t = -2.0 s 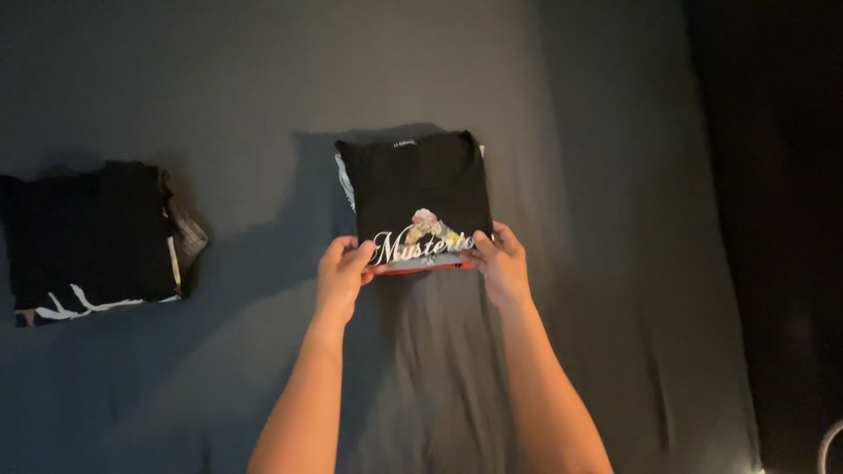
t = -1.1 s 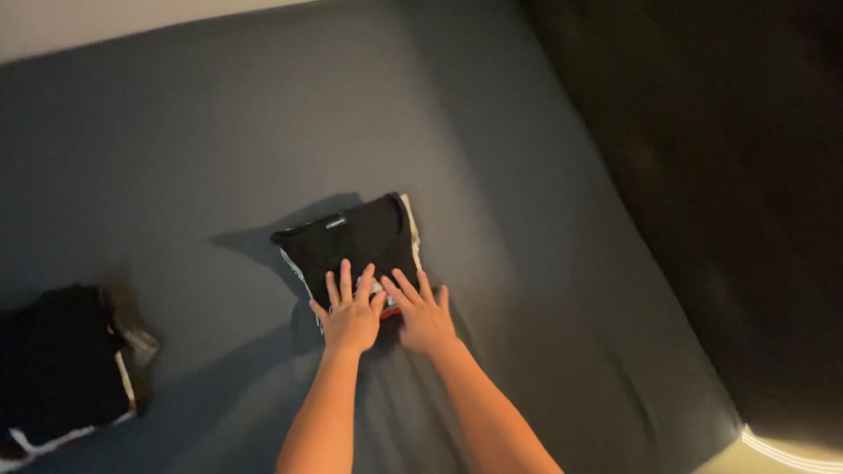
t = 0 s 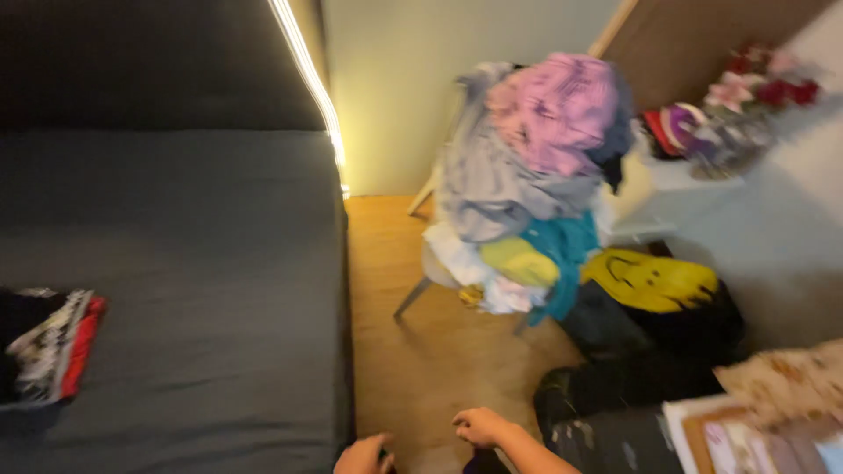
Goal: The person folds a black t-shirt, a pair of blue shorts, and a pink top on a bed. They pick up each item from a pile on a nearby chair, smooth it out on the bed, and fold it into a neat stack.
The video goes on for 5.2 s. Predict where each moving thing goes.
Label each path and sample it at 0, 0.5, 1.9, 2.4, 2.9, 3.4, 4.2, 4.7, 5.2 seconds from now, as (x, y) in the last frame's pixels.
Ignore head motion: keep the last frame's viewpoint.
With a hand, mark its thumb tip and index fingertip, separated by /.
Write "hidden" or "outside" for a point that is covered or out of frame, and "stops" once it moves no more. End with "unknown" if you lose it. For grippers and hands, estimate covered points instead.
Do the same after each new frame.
blue shorts: (619, 118) (619, 118) (612, 67) (646, 79) (698, 105) (655, 122) (636, 175) (661, 276) (593, 316)
left hand: (388, 461)/(387, 437) (534, 380)/(533, 370) (585, 114)/(602, 91) (531, 130)/(534, 117) (605, 98)/(607, 63) (626, 135)/(620, 104) (575, 181)/(558, 162) (579, 231)/(556, 224) (473, 334)/(472, 319)
right hand: (462, 433)/(456, 425) (584, 402)/(574, 392) (580, 127)/(597, 102) (691, 95)/(680, 91) (734, 42)/(716, 70) (666, 120)/(641, 94) (715, 152)/(731, 152) (726, 216)/(738, 188) (661, 211)/(671, 200)

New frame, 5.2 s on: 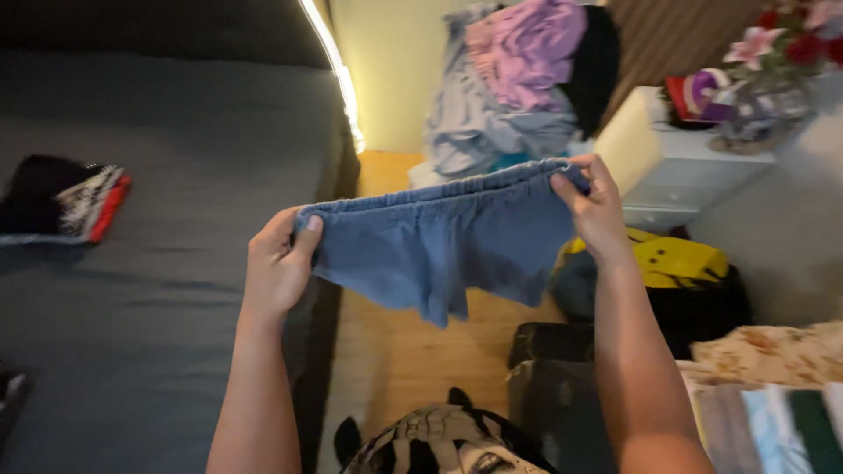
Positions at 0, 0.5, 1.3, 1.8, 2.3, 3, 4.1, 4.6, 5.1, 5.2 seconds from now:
blue shorts: (441, 242) (299, 284) (286, 310) (352, 283) (375, 320) (364, 297) outside outside outside outside
left hand: (316, 224)/(324, 217) (161, 292)/(161, 255) (223, 256)/(212, 241) (350, 225)/(352, 202) (358, 251)/(367, 237) (331, 265)/(362, 240) outside outside outside outside
right hand: (548, 176)/(558, 166) (410, 212)/(427, 199) (387, 327)/(382, 305) (336, 439)/(354, 393) (392, 303)/(363, 284) (395, 274)/(373, 236) (187, 325)/(186, 335) (128, 349)/(136, 359) (120, 333)/(119, 348) (142, 311)/(136, 323)

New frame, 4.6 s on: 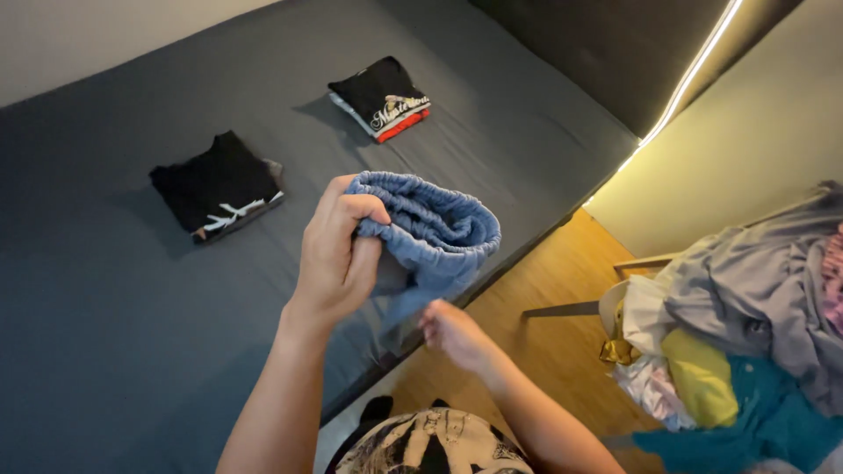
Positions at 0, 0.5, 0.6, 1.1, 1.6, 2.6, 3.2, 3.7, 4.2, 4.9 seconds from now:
blue shorts: (429, 248) (402, 254) (395, 257) (378, 261) (340, 276) (395, 283) (401, 278) (400, 292) (385, 282) (391, 300)
left hand: (369, 223)/(390, 224) (338, 229)/(362, 232) (332, 235)/(351, 233) (284, 255)/(291, 246) (236, 241)/(241, 214) (377, 357)/(366, 370) (381, 359)/(368, 363) (369, 370)/(370, 391) (378, 317)/(382, 295) (350, 304)/(330, 316)
right hand: (427, 306)/(427, 316) (426, 288)/(418, 297) (444, 280)/(435, 285) (510, 259)/(518, 249) (474, 315)/(481, 312) (460, 312)/(473, 316) (458, 313)/(472, 312) (465, 332)/(480, 342) (414, 299)/(403, 279) (424, 274)/(434, 277)

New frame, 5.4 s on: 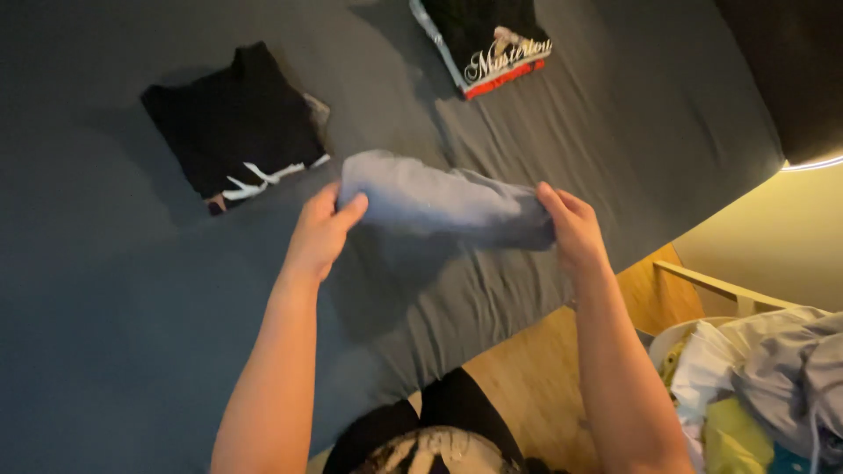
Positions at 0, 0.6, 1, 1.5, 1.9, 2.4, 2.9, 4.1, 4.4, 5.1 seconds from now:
blue shorts: (445, 204) (429, 285) (419, 287) (378, 286) (1, 71) (81, 84) (73, 75) (365, 221) stops
left hand: (364, 200)/(362, 185) (388, 301)/(359, 301) (368, 304)/(337, 299) (341, 295)/(339, 286) (80, 163)/(54, 150) (134, 177)/(129, 180) (150, 184)/(129, 184) (380, 398)/(390, 372) (458, 435)/(468, 421) outside
right hand: (540, 186)/(540, 210) (475, 311)/(490, 314) (479, 305)/(509, 291) (466, 296)/(478, 268) (326, 96)/(345, 51) (289, 125)/(316, 120) (302, 147)/(329, 139) (447, 422)/(448, 405) outside/(514, 463) outside

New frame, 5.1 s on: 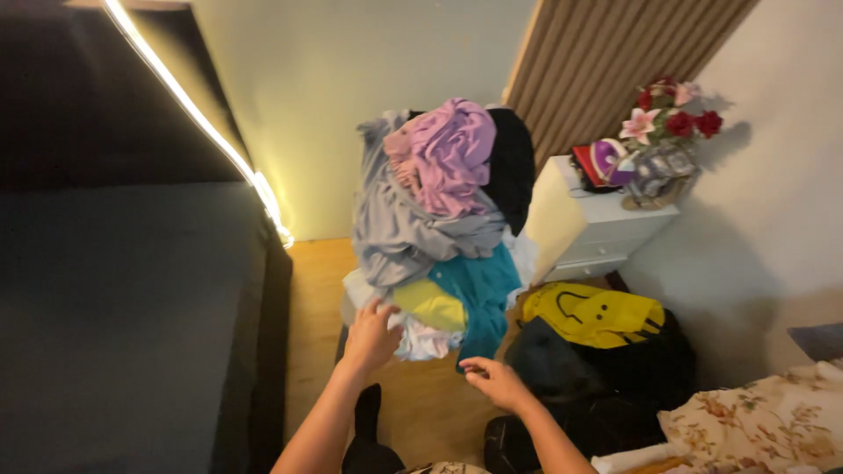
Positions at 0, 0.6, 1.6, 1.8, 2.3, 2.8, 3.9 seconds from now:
pink top: (450, 154) (472, 172) (468, 282) (453, 276) (348, 391) outside (365, 469)
left hand: (399, 331)/(397, 312) (465, 201)/(460, 184) (451, 254)/(466, 221) (386, 256)/(381, 219) (226, 425)/(212, 372) outside outside
right hand: (471, 379)/(464, 367) (500, 261)/(503, 246) (507, 291)/(516, 308) (527, 258)/(539, 267) (431, 399)/(441, 362) outside outside/(463, 435)

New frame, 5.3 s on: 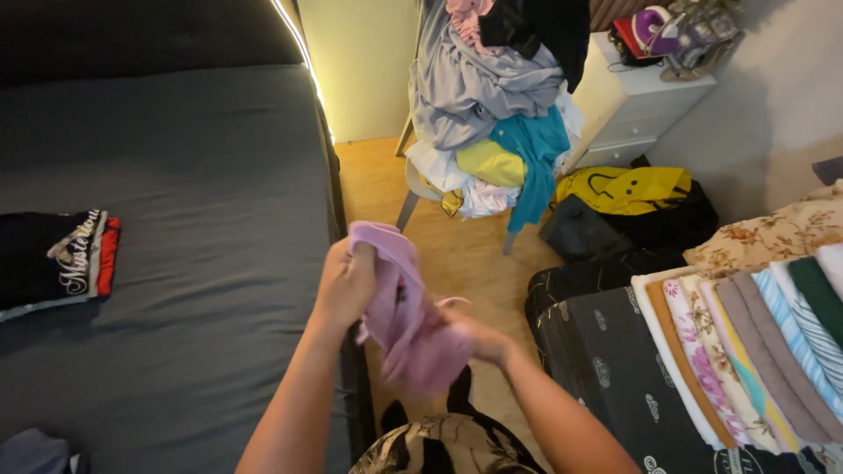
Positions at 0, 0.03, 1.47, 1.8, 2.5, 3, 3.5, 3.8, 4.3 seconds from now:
pink top: (406, 313) (404, 321) (463, 229) (492, 220) (466, 300) (436, 313) (471, 296) (503, 281) (511, 268)
left hand: (367, 230)/(388, 260) (357, 230)/(382, 255) (425, 208)/(431, 181) (506, 276)/(488, 246) (409, 299)/(399, 294) (311, 282)/(306, 280) (335, 251)/(336, 250) (383, 283)/(389, 291) (409, 308)/(397, 264)
right hand: (441, 291)/(430, 298) (439, 301)/(424, 314) (479, 221)/(477, 199) (491, 207)/(494, 194) (558, 250)/(566, 210) (595, 307)/(597, 303) (631, 256)/(621, 250) (616, 249)/(612, 238) (606, 235)/(604, 228)

